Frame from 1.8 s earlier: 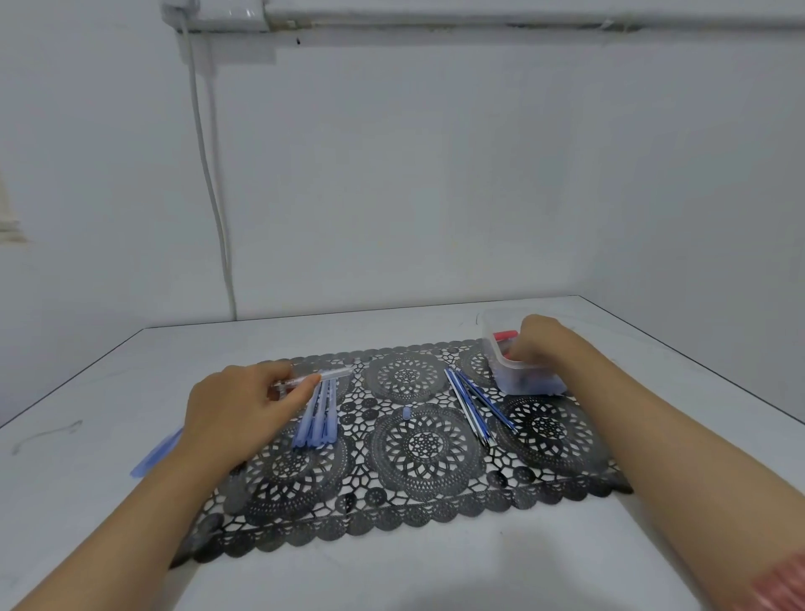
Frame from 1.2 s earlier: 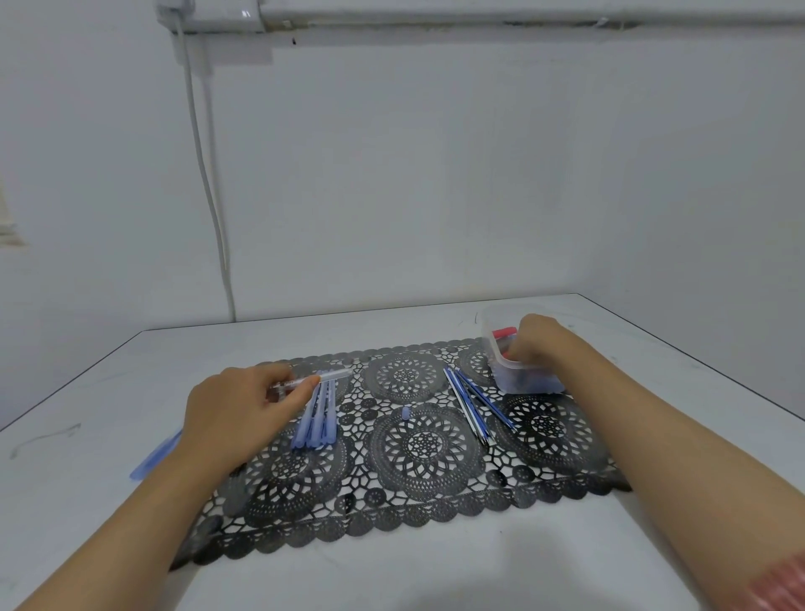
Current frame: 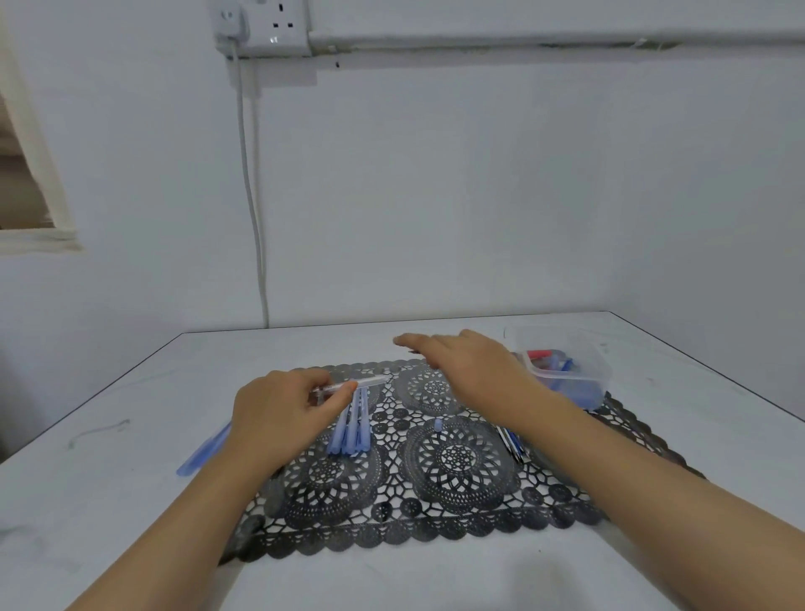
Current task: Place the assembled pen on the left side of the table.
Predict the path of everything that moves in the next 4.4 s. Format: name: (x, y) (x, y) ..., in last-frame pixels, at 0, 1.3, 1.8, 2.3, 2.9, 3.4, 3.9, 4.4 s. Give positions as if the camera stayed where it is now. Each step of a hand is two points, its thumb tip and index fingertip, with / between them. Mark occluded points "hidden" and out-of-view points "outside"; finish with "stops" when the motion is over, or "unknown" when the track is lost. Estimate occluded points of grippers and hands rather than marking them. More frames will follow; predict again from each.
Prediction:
dark ink cartridge: (414, 352) hidden (417, 370) (391, 382) (386, 384) stops
small blue pen end plug: (438, 423) (438, 423) (438, 423) (438, 423) (438, 423) (438, 423) (435, 425) (413, 383)
left hand: (353, 381)/(311, 409) (358, 383)/(320, 407) (363, 374)/(342, 397) (364, 385)/(346, 395) (369, 385)/(328, 416) (366, 385)/(325, 415) (364, 386)/(321, 415) (364, 387)/(330, 411)
right hand: (455, 357)/(396, 325) (436, 395)/(398, 368) (402, 370)/(426, 360) (407, 380)/(408, 374) (425, 405)/(376, 373) (446, 376)/(412, 373) (430, 421)/(421, 420) (414, 387)/(408, 376)

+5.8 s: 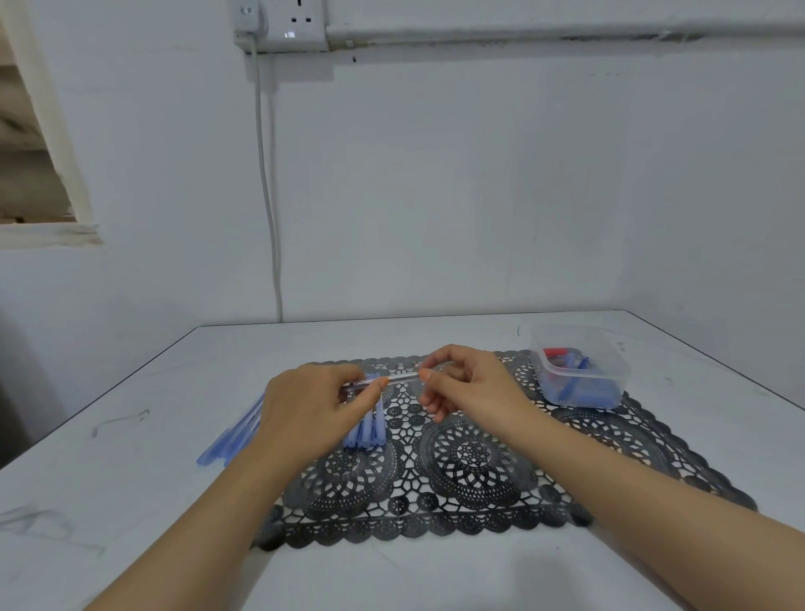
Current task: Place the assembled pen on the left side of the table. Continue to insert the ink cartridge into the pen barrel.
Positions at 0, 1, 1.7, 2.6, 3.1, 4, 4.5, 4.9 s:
clear pen barrel with grey cap: (382, 378) (388, 378) (376, 365) (298, 417) stops
clear pen barrel with blue cap: (380, 415) (380, 415) (380, 415) (380, 415) (380, 415) (380, 415) (403, 422) (399, 432)
left hand: (384, 378)/(343, 407) (393, 376)/(352, 411) (339, 384)/(356, 361) (288, 394)/(275, 405) (300, 397)/(279, 403) (314, 403)/(319, 373) (317, 403)/(319, 373) (325, 391)/(314, 367)
right hand: (421, 374)/(417, 373) (424, 364)/(423, 389) (420, 379)/(426, 410) (403, 438)/(413, 393) (403, 436)/(413, 393) (397, 426)/(364, 413) (410, 444)/(394, 438) (414, 421)/(391, 422)

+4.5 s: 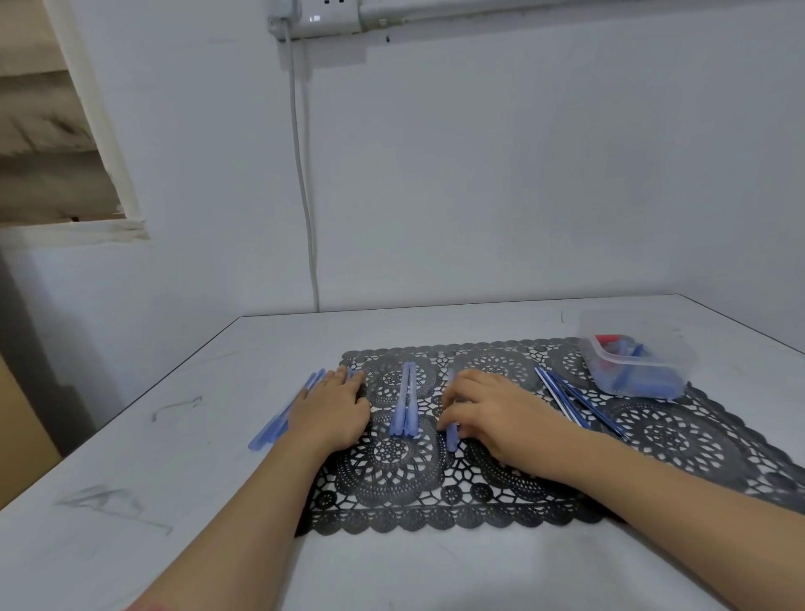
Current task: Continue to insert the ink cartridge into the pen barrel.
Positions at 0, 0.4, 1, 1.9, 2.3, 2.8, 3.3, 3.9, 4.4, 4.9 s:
clear pen barrel with blue cap: (452, 411) (451, 421) (471, 393) (442, 376) (441, 377) (443, 377) (439, 375) (442, 377) (440, 375) (436, 372)
left hand: (361, 391)/(361, 361) (369, 380)/(356, 356) (469, 384)/(467, 394) (428, 365)/(431, 374) (425, 364)/(421, 392) (430, 365)/(418, 387) (423, 361)/(411, 376) (430, 368)/(414, 394) (426, 366)/(411, 391) (420, 361)/(407, 381)
right hand: (457, 433)/(441, 427) (464, 410)/(439, 411) (461, 393)/(468, 383) (477, 373)/(488, 372) (473, 375)/(478, 370) (476, 379)/(470, 356) (476, 369)/(468, 368) (471, 377)/(463, 360) (475, 378)/(467, 363) (484, 374)/(468, 362)

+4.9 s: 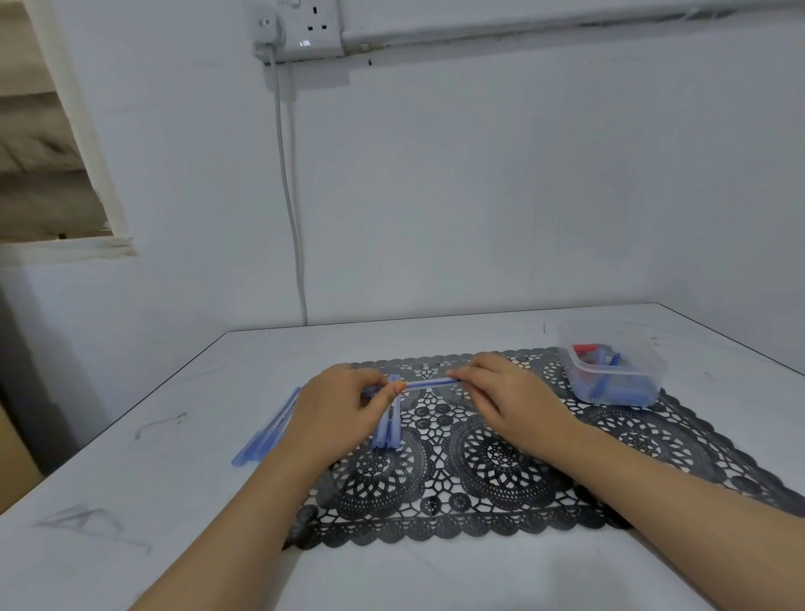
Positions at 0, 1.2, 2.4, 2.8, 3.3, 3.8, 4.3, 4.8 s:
clear pen barrel with blue cap: (416, 384) (415, 381) (404, 372) stops
blue ink cartridge: hidden hidden (444, 363) (444, 365) (450, 367) (442, 377) (463, 372) (491, 347)
left hand: (400, 374)/(389, 394) (401, 376)/(393, 398) (390, 365)/(388, 376) (391, 365)/(388, 380) (396, 365)/(391, 375) (396, 370)/(390, 381) stops
right hand: (464, 386)/(448, 374) (470, 375)/(447, 368) (494, 397)/(473, 396) (496, 404)/(470, 398) (497, 367)/(467, 331) (454, 386)/(442, 365) (490, 373)/(478, 370) (523, 357)/(494, 342)

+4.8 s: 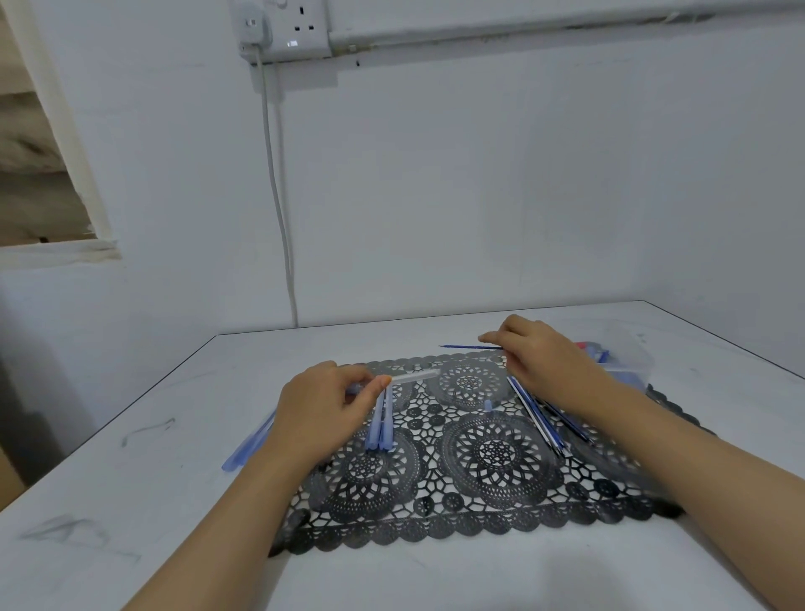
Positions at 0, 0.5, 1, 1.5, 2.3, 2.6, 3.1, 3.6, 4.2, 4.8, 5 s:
blue ink cartridge: (482, 346) (522, 400) (534, 417) (516, 402) (516, 402) (516, 402) (516, 402) (516, 402) hidden hidden hidden
blue ink cartridge: hidden hidden hidden hidden hidden hidden (565, 273) (467, 332) hidden hidden hidden
left hand: (384, 370)/(377, 381) (384, 370)/(378, 378) (384, 369)/(378, 378) (386, 370)/(380, 380) (392, 375)/(382, 386) (391, 376)/(383, 388) (389, 373)/(385, 381) (383, 370)/(376, 382) (384, 368)/(380, 387) (389, 370)/(381, 389) (396, 377)/(388, 394)
right hand: (514, 356)/(485, 341) (512, 372)/(508, 386) (531, 390)/(516, 408) (528, 350)/(511, 366) (576, 352)/(591, 352) (572, 353)/(593, 351) (566, 306)/(543, 290) (506, 347)/(449, 308) (492, 370)/(435, 354) (481, 372)/(439, 360) (466, 375)/(433, 366)

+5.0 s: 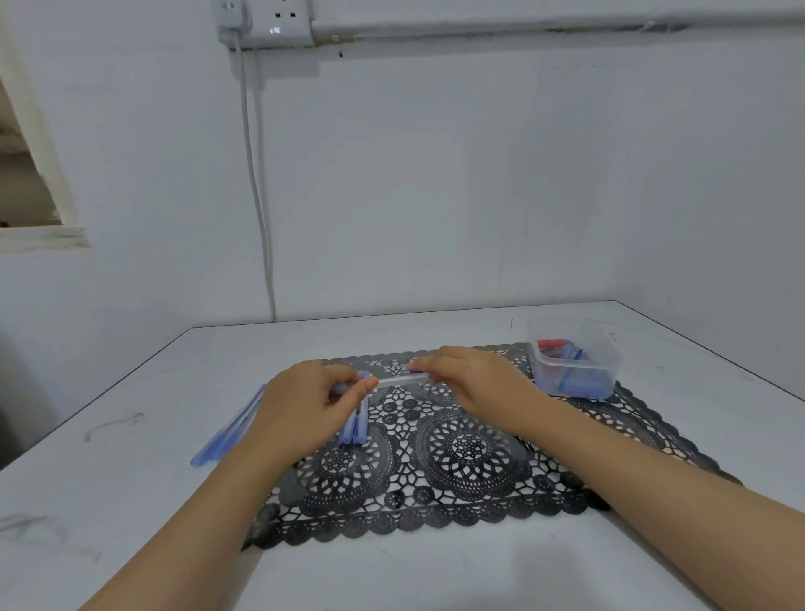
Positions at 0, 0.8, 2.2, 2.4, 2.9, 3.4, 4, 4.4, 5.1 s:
small blue pen end plug: (463, 400) (463, 400) (463, 400) (463, 400) (463, 400) (463, 400) (441, 367) hidden hidden
blue ink cartridge: hidden (424, 366) (405, 366) (399, 369) stops
right hand: (441, 370)/(408, 361) (437, 363)/(417, 359) (444, 380)/(422, 364) (442, 370)/(407, 352) (431, 365)/(398, 354) (452, 381)/(437, 371) (441, 373)/(432, 366) (431, 367)/(425, 359) (433, 366)/(423, 358)

